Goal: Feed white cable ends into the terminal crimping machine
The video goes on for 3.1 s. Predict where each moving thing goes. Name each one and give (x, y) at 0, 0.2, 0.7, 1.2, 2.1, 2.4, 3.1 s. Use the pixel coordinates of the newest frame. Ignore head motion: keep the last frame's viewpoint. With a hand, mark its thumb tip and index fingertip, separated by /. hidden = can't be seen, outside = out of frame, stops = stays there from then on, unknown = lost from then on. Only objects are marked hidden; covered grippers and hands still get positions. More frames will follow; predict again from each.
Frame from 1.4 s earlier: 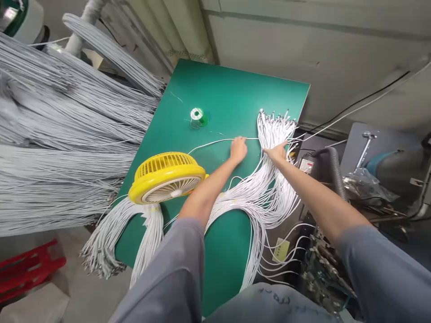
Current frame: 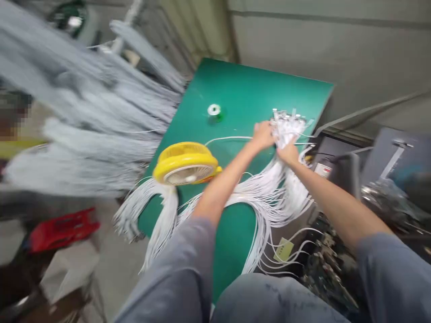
large bundle of white cables: (259, 190) (252, 194) (233, 197) stops
left hand: (273, 135)/(274, 130) (245, 199)/(248, 191) (217, 212)/(214, 200) stops

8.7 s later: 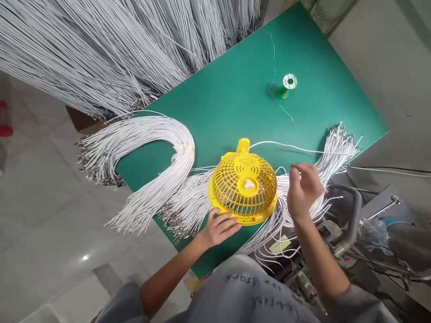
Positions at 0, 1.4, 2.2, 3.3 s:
white fan power cord: (290, 146) (313, 154) (310, 152) (306, 150)
right hand: (293, 171)/(288, 168) (254, 147)/(250, 151) (251, 145)/(247, 151) (248, 143)/(245, 148)

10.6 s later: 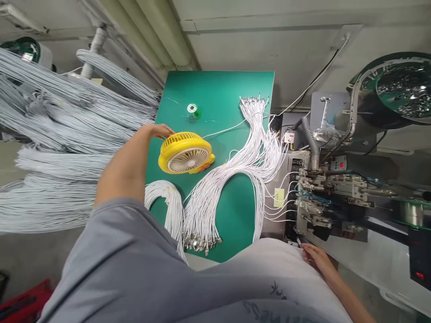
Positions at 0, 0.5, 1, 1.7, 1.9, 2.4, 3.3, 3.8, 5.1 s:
yellow desk fan: (186, 153) (189, 153) (192, 152) (212, 149) (218, 161) (223, 171) (226, 177) (232, 180) (233, 184)
white fan power cord: (226, 130) (226, 130) (226, 130) (226, 130) (226, 130) (226, 130) (222, 137) (222, 142) (229, 161)
right hand: (303, 246)/(300, 246) (303, 245)/(300, 247) (308, 246)/(305, 248) (307, 244)/(304, 245) (303, 241)/(301, 242) (295, 235)/(294, 237) (212, 149)/(210, 151) (208, 153)/(211, 156) (218, 166)/(217, 166)

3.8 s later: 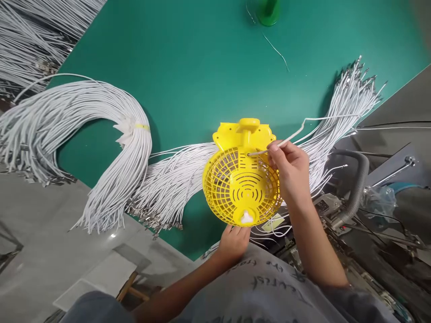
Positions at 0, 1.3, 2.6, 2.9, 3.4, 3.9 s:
white fan power cord: (295, 134) (280, 176) (292, 152) (290, 151) (289, 149) (288, 147)
left hand: (247, 230)/(250, 225) (249, 231)/(246, 237) (252, 230)/(248, 228) (252, 230)/(249, 228) (252, 230)/(249, 228) (251, 231)/(247, 231)
right hand: (270, 145)/(267, 153) (266, 182)/(263, 180) (290, 145)/(282, 146) (291, 143)/(283, 146) (290, 142)/(282, 144) (287, 144)/(281, 148)

